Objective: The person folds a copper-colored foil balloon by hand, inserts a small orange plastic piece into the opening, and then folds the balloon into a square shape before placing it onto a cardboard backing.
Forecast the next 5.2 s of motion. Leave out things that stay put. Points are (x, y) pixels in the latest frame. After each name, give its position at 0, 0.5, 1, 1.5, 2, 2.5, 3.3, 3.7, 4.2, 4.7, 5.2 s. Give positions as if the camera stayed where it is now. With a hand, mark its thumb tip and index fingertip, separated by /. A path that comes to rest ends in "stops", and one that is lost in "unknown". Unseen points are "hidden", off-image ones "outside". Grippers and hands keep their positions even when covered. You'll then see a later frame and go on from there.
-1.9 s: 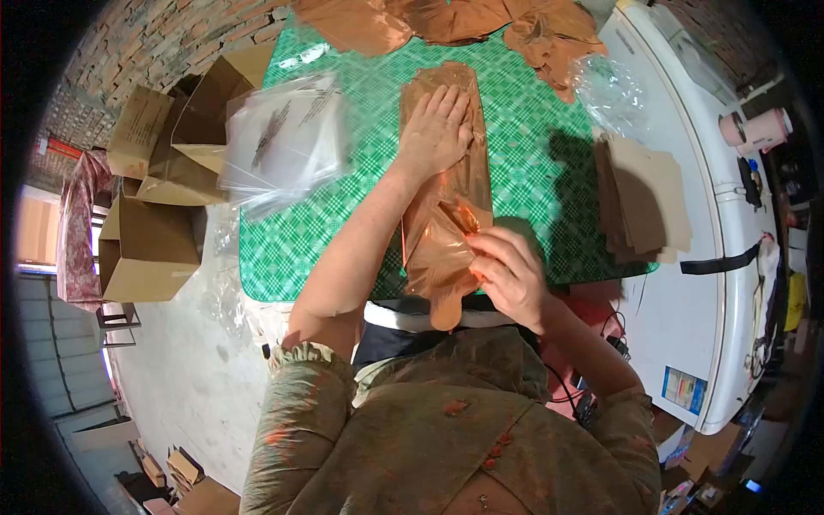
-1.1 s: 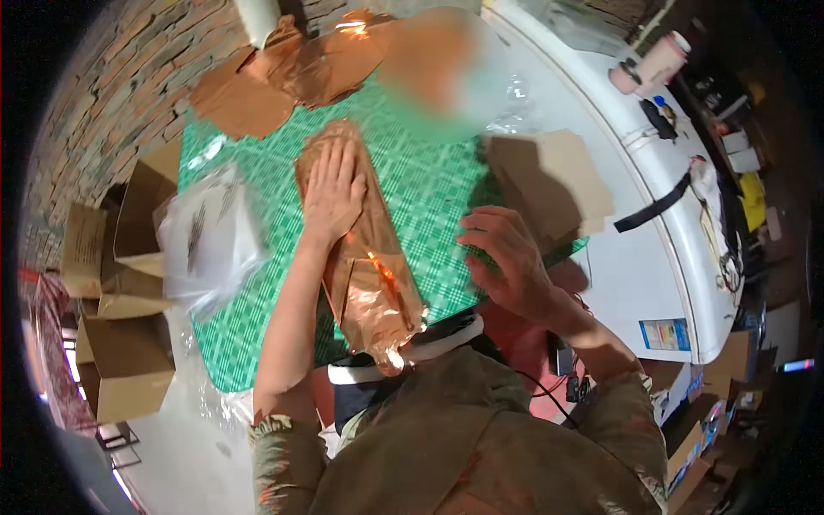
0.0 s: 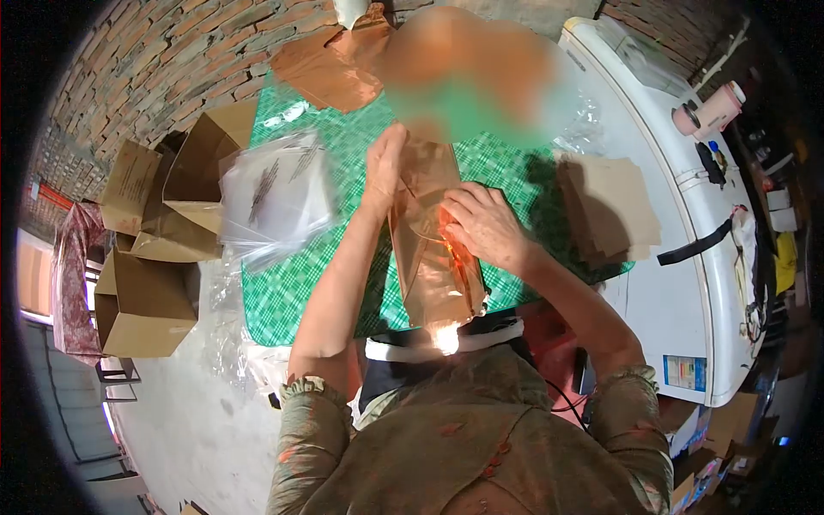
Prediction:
white cloth bag: (747, 257) (747, 257) (747, 257) (752, 252) (761, 245) (750, 236) (750, 236) (754, 247) (757, 220) (747, 227) (745, 230)
black pouch: hidden hidden hidden (776, 300) (776, 300) (777, 306) (777, 274) (778, 295) stops
left hand: (399, 127)/(416, 123) (532, 399)/(563, 378) outside (454, 481)/(477, 462) (461, 426)/(466, 400) (474, 396)/(470, 369) (513, 375)/(519, 353) (482, 373)/(484, 358) (484, 373)/(486, 357) (481, 365)/(484, 353) (478, 368)/(486, 355)
right hand: (450, 229)/(446, 203) (541, 209)/(544, 184) (739, 269)/(747, 263) (747, 274)/(753, 280) (773, 261)/(773, 267) (756, 261)/(770, 267) (765, 271)/(771, 292) (758, 271)/(763, 274) (778, 224)/(772, 232) (754, 261)/(754, 247) (755, 254)/(747, 258)

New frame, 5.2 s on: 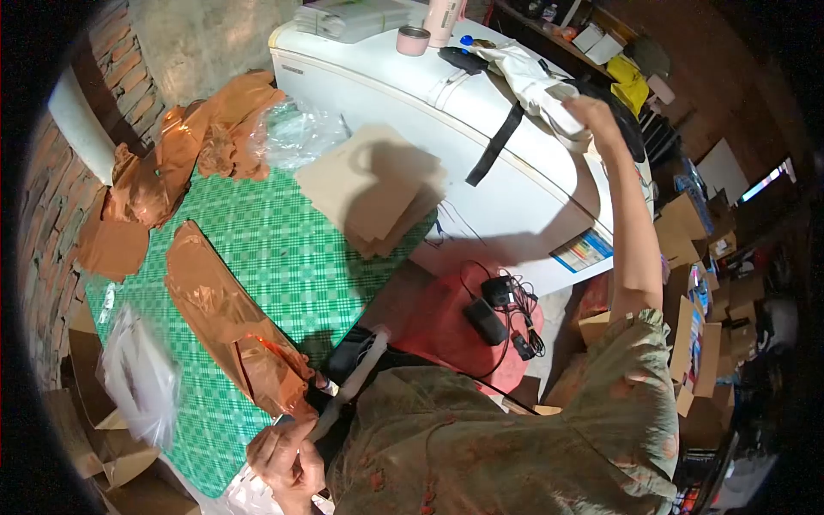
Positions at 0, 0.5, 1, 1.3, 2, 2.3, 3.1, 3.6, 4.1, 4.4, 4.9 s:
white cloth bag: (538, 88) (521, 79) (537, 70) (530, 79) (527, 73) (529, 77) (527, 79) (547, 74) (544, 93) stops
left hand: (308, 436)/(306, 423) (301, 442)/(302, 428) (301, 426)/(305, 411) (314, 419)/(313, 407) (323, 415)/(321, 401) (322, 412)/(320, 400) (331, 384)/(333, 377) (324, 386)/(324, 374) (334, 392)/(330, 375) (344, 391)/(302, 356) (306, 427)/(268, 414)
right hand: (569, 99)/(564, 109) (534, 91)/(529, 81) (530, 83)/(530, 77) (523, 75)/(522, 70) (513, 72)/(513, 68) (517, 79)/(519, 75) (520, 78)/(523, 75) (550, 82)/(555, 80) (550, 148)/(548, 144) (333, 345)/(339, 347) (285, 412)/(287, 410)

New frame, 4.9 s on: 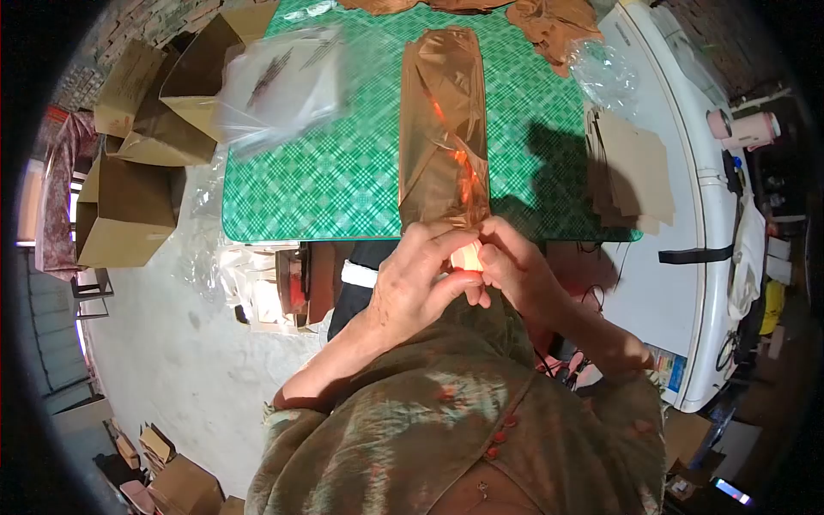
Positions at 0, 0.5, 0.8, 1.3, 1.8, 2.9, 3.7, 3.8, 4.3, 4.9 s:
small round jar of orange balm: (466, 256) (440, 240) (448, 247) (444, 227) (444, 231) (352, 180) stops
small round pink lid: (476, 252) (489, 236) (550, 180) stops
left hand: (475, 277)/(472, 234) (413, 242)/(437, 217) (424, 250)/(446, 218) (420, 233)/(437, 198) (421, 234)/(437, 201) (357, 187)/(346, 171) (360, 192)/(345, 175) (360, 191)/(345, 174) (354, 189)/(344, 174) (363, 191)/(347, 173)
right hand: (480, 248)/(463, 246) (475, 250)/(483, 229) (544, 182)/(557, 162) (441, 286)/(448, 205) (452, 276)/(450, 219) (727, 405)/(584, 447) unknown

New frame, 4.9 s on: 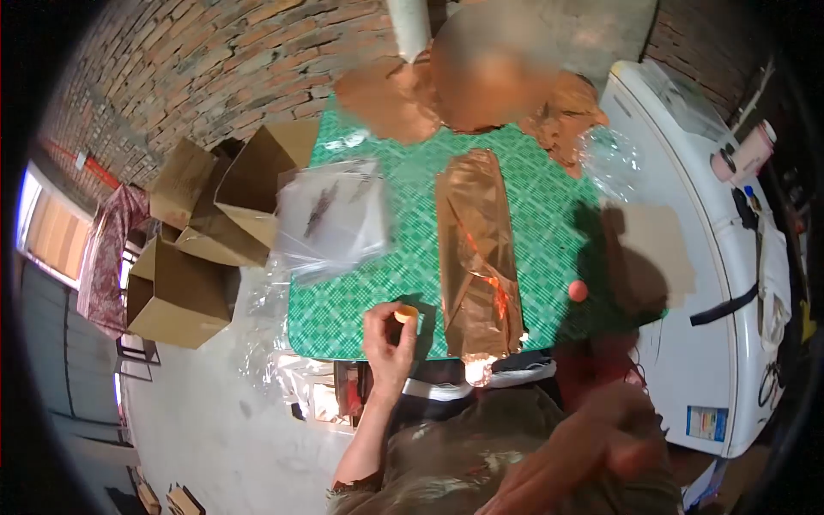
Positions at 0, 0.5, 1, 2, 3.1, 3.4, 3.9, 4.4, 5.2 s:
small round jar of orange balm: (406, 314) (406, 314) (403, 314) (461, 330) (415, 314) stops
left hand: (413, 320)/(398, 306) (410, 319)/(398, 306) (407, 318)/(396, 305) (465, 354)/(450, 313) (413, 322)/(406, 299) (404, 325)/(398, 304) (402, 319)/(397, 300) (399, 313)/(396, 296) (404, 318)/(400, 302)
right hand: (651, 480)/outside (544, 255)/(503, 227) (603, 492)/(442, 507) (462, 400)/(466, 312) (657, 502)/(564, 442) (529, 311)/(502, 275) (574, 390)/(496, 351) (604, 458)/(493, 451) outside

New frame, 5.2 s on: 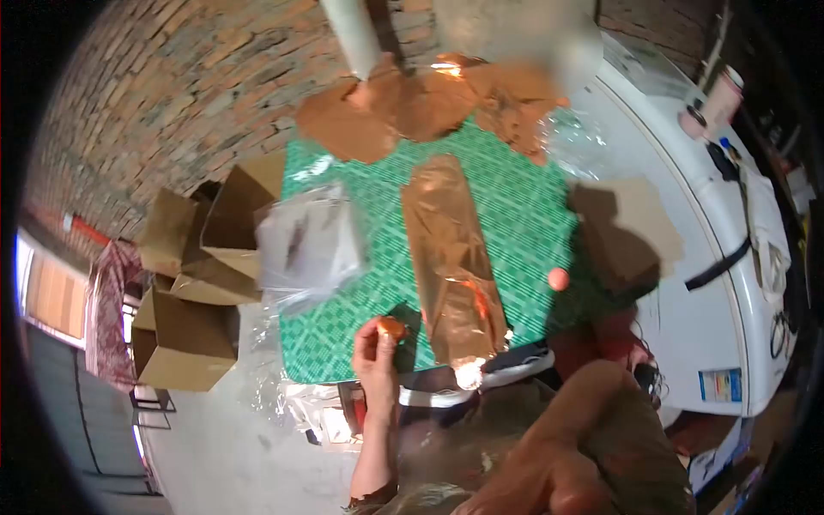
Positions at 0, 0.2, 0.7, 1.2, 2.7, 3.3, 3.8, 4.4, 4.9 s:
small round jar of orange balm: (391, 330) (392, 329) (395, 326) (453, 335) (505, 349) (504, 359) (501, 359) (499, 357) (493, 360)
small round pink lid: (558, 278) (558, 278) (558, 278) (555, 281) (513, 348) (511, 357) (507, 354) (505, 352) (499, 355)
left hand: (386, 333)/(380, 318) (389, 333)/(383, 317) (389, 330)/(385, 316) (450, 349)/(443, 319) (503, 352)/(497, 341) (504, 372)/(498, 347) (499, 372)/(495, 345) (498, 373)/(496, 349) (501, 379)/(489, 352)

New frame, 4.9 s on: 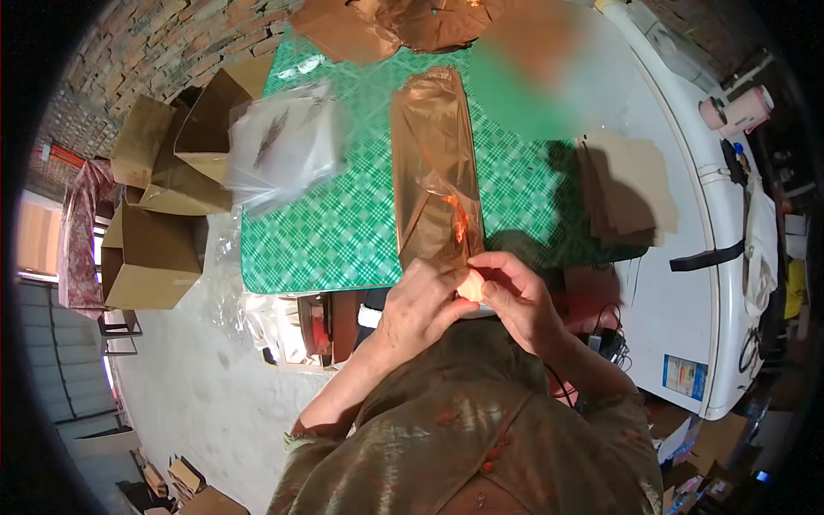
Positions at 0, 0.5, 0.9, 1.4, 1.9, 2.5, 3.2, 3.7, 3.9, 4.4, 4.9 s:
white cloth bag: (760, 247) (760, 247) (760, 247) (756, 261) (758, 251) (763, 265) (764, 249) stops
small round jar of orange balm: (470, 286) (503, 316) (762, 277) hidden hidden hidden hidden hidden hidden hidden hidden
small round pink lid: (478, 281) (510, 317) (765, 277) hidden hidden hidden hidden hidden hidden hidden hidden
left hand: (476, 309)/(468, 275) (491, 336)/(503, 298) (446, 275)/(451, 253) (472, 258)/(478, 246) (480, 258)/(482, 251) (490, 273)/(500, 264) (431, 251)/(435, 237) (398, 203)/(406, 174) (420, 156)/(428, 127) (457, 169)/(463, 131) (454, 168)/(460, 134)
right hand: (483, 284)/(471, 262) (521, 305)/(500, 283) (759, 269)/(758, 263) (760, 286)/(758, 279) (775, 243)/(775, 237) (772, 228)/(771, 230) (696, 266)/(702, 247) (503, 221)/(487, 200) (491, 210)/(475, 191) (484, 215)/(471, 194) (478, 206)/(468, 188)

